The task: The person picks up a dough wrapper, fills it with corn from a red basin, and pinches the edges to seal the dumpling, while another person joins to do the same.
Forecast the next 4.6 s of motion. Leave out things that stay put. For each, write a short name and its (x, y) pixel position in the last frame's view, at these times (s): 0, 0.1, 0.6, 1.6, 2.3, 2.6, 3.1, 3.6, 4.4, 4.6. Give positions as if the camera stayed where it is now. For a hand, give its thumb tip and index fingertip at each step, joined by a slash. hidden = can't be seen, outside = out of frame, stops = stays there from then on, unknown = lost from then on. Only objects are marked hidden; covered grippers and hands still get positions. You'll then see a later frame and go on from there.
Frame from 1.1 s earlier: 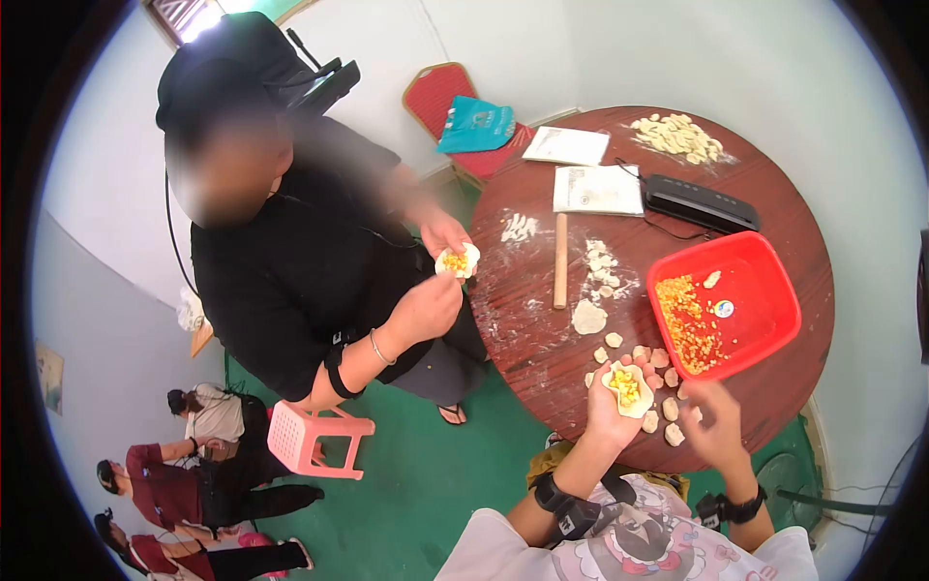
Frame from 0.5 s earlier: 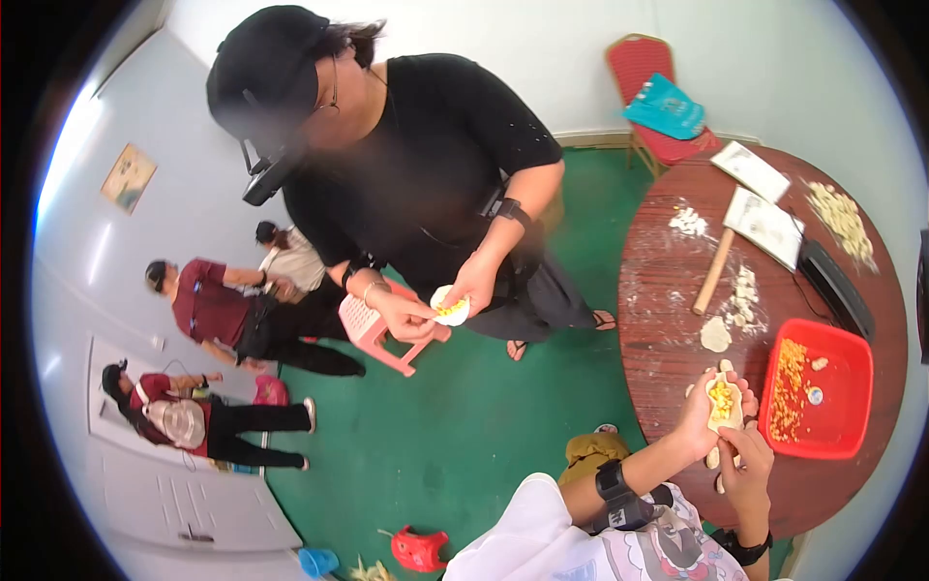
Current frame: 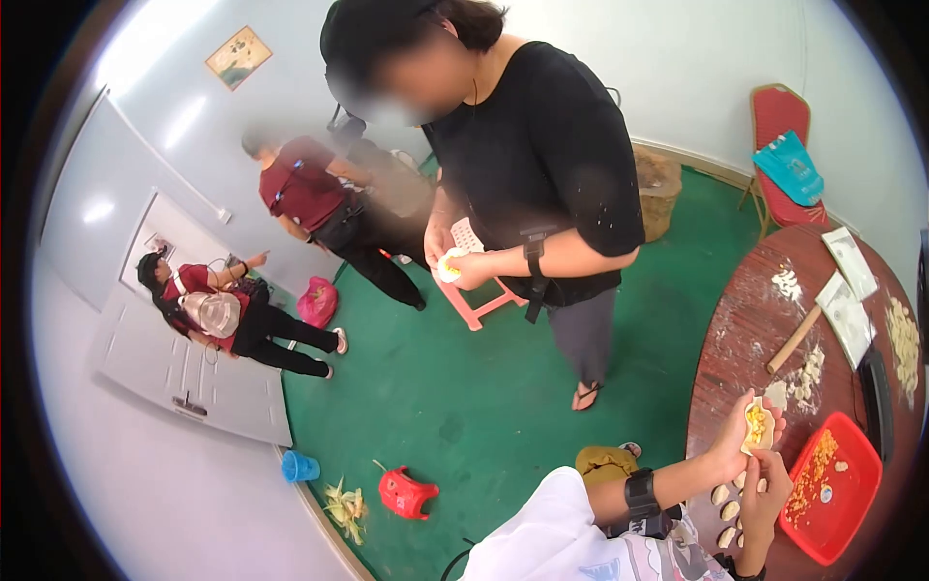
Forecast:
corn-filled dumpling wrapper: (756, 426) (747, 419) (742, 400) (804, 496) (800, 560) (803, 558) (810, 558) (812, 558) stops
left hand: (751, 392)/(768, 403) (741, 383)/(757, 394) (730, 358)/(743, 371) (824, 463)/(823, 484) (824, 528)/(814, 551) (825, 527)/(816, 550) (836, 525)/(826, 549) (838, 529)/(828, 550) (838, 523)/(823, 552) (842, 523)/(827, 561)
right hand: (756, 463)/(757, 456) (748, 459)/(749, 452) (747, 437)/(749, 430) (787, 522)/(794, 519) outside (774, 578)/(788, 579) (787, 577)/(795, 577) (784, 577)/(793, 578) outside outside

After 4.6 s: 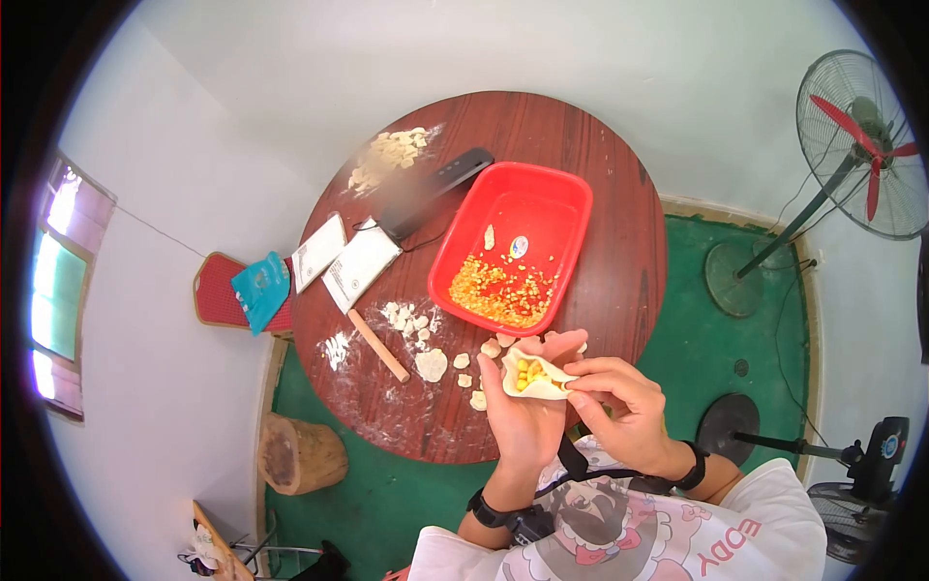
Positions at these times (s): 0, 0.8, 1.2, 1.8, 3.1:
corn-filled dumpling wrapper: (536, 376) (527, 370) (515, 374) (494, 363) (503, 352)
left hand: (478, 358)/(532, 355) (517, 367)/(541, 337) (523, 386)/(513, 326) (519, 376)/(508, 339) (519, 360)/(513, 334)
right hand: (575, 395)/(572, 383) (565, 399)/(567, 383) (560, 381)/(554, 370) (534, 364)/(531, 351) (534, 354)/(533, 322)

